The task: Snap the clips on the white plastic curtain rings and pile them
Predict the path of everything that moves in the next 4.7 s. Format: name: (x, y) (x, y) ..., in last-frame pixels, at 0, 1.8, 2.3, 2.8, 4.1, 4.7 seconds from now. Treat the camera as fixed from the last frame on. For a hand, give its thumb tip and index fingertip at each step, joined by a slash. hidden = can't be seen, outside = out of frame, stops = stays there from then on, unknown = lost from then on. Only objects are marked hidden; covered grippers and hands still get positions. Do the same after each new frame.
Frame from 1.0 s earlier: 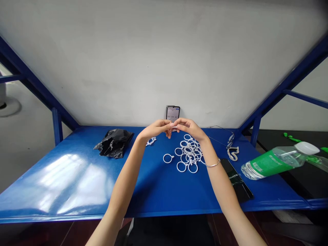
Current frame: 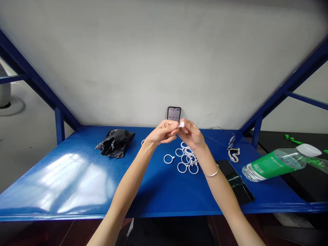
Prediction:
white plastic curtain ring: (180, 127) (151, 142) (151, 141) hidden hidden hidden
white plastic curtain ring: (169, 159) (169, 159) (171, 159) hidden (181, 130) (185, 124)
left hand: (178, 123)/(170, 135) (159, 141)/(159, 139) (169, 159)/(172, 157) unknown

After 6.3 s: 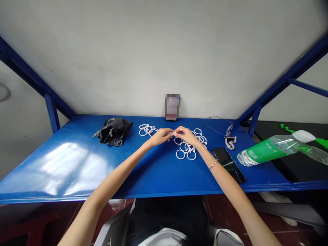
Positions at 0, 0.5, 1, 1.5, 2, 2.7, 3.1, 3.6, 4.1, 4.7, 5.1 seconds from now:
white plastic curtain ring: (174, 134) (173, 140) (174, 142) (173, 139) (151, 130) hidden hidden hidden hidden hidden hidden
white plastic curtain ring: hidden hidden hidden hidden (178, 141) (174, 142) (172, 141) (171, 142) (174, 141) (152, 129) hidden
left hand: (176, 134)/(175, 135) (175, 137)/(171, 146) (175, 142)/(169, 147) (173, 136)/(168, 144) (153, 129)/(153, 130) (172, 139)/(173, 137) (173, 138)/(171, 142) (172, 137)/(165, 144) (172, 137)/(165, 143) (156, 128)/(156, 132) (152, 128)/(152, 130)
right hand: (172, 134)/(173, 134) (171, 137)/(174, 141) (174, 135)/(179, 143) (176, 133)/(178, 141) (180, 139)/(179, 136) (176, 138)/(174, 138) (172, 138)/(172, 138) (172, 137)/(177, 146) (175, 134)/(182, 144) (185, 134)/(184, 130) (186, 134)/(183, 132)

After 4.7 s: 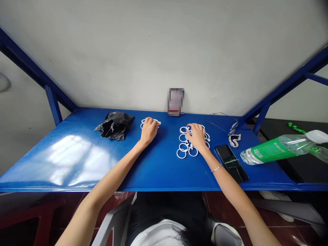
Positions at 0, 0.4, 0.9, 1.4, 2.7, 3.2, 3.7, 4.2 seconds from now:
white plastic curtain ring: (183, 130) (181, 131) (181, 131) (175, 134) (174, 133) (174, 133) (169, 127) (161, 125)
left hand: (158, 123)/(158, 127) (155, 123)/(154, 125) (156, 125)/(156, 121) (173, 135)/(175, 131) (175, 128)/(169, 135) (174, 126)/(166, 135) (172, 130)/(169, 134) (160, 125)/(161, 125)
right hand: (188, 130)/(187, 126) (188, 130)/(186, 128) (185, 133)/(182, 133) (177, 134)/(176, 135) (174, 128)/(176, 133) (175, 127)/(178, 135) (185, 126)/(182, 127) (183, 132)/(183, 134)

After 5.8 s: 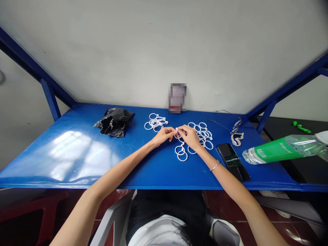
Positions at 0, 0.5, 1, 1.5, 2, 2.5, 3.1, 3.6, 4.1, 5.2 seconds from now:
white plastic curtain ring: (177, 133) (175, 133) (177, 134) (177, 132) (158, 121) hidden hidden hidden hidden hidden
white plastic curtain ring: hidden hidden hidden hidden (184, 138) (182, 137) (176, 136) (177, 136) (179, 134) (157, 120)
left hand: (179, 131)/(176, 135) (177, 129)/(171, 136) (179, 128)/(169, 136) (177, 127)/(170, 135) (162, 120)/(162, 122) (164, 123)/(165, 120) (179, 133)/(175, 136) (180, 133)/(174, 138) (181, 129)/(172, 137) (163, 120)/(161, 121)
right hand: (178, 129)/(177, 132) (176, 130)/(176, 136) (177, 130)/(183, 136) (179, 127)/(179, 133) (186, 139)/(184, 140) (183, 140)/(183, 141) (176, 132)/(177, 133) (176, 130)/(181, 137) (178, 128)/(185, 136) (190, 128)/(190, 129)

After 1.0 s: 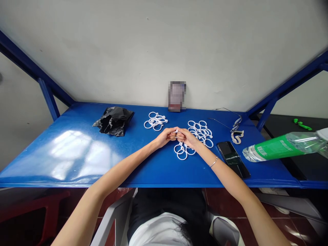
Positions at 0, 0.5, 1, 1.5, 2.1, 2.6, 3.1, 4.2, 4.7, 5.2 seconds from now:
white plastic curtain ring: (176, 132) (177, 130) (158, 119) hidden hidden hidden hidden hidden hidden hidden
white plastic curtain ring: hidden hidden (183, 136) (182, 135) (175, 134) (177, 134) (179, 132) (157, 119) hidden hidden
white plastic curtain ring: hidden hidden hidden hidden hidden hidden hidden (192, 125) (192, 122) (176, 131)
left hand: (178, 126)/(169, 134) (177, 125)/(170, 133) (161, 118)/(162, 121) (164, 121)/(165, 119) (179, 131)/(175, 134) (180, 131)/(174, 137) (181, 127)/(171, 135) (163, 119)/(160, 120) (168, 123)/(168, 119) (177, 127)/(177, 134)
right hand: (176, 128)/(183, 135) (179, 125)/(179, 132) (186, 138)/(184, 138) (183, 138)/(183, 139) (176, 131)/(177, 132) (176, 128)/(181, 135) (178, 126)/(185, 135) (189, 126)/(190, 127) (187, 121)/(189, 124) (178, 128)/(174, 128)

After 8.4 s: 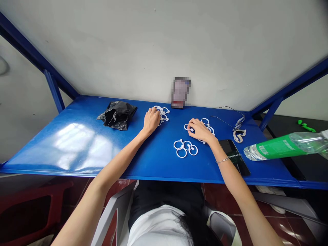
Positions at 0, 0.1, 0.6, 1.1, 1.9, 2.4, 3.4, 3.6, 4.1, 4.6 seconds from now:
white plastic curtain ring: (188, 127) (187, 127) (180, 132) (179, 126) (179, 122) (180, 123) (157, 108) hidden hidden hidden
small bunch of white curtain rings: (185, 148) (185, 148) (185, 148) (185, 148) (185, 148) (185, 148) (184, 147) (184, 146) (192, 135) (191, 131)
left hand: (159, 113)/(160, 114) (160, 113)/(161, 112) (181, 127)/(178, 132) (178, 125)/(176, 127) (181, 115)/(171, 124) (182, 116)/(171, 124) (162, 112)/(163, 114) (160, 113)/(161, 114) (162, 116)/(163, 110) (165, 117)/(165, 109)
right hand: (189, 131)/(189, 131) (188, 129)/(188, 131) (179, 130)/(180, 133) (182, 123)/(180, 125) (181, 111)/(181, 121) (183, 110)/(182, 122) (176, 151)/(173, 141) (178, 152)/(174, 144) (184, 135)/(185, 133) (186, 132)/(186, 133)

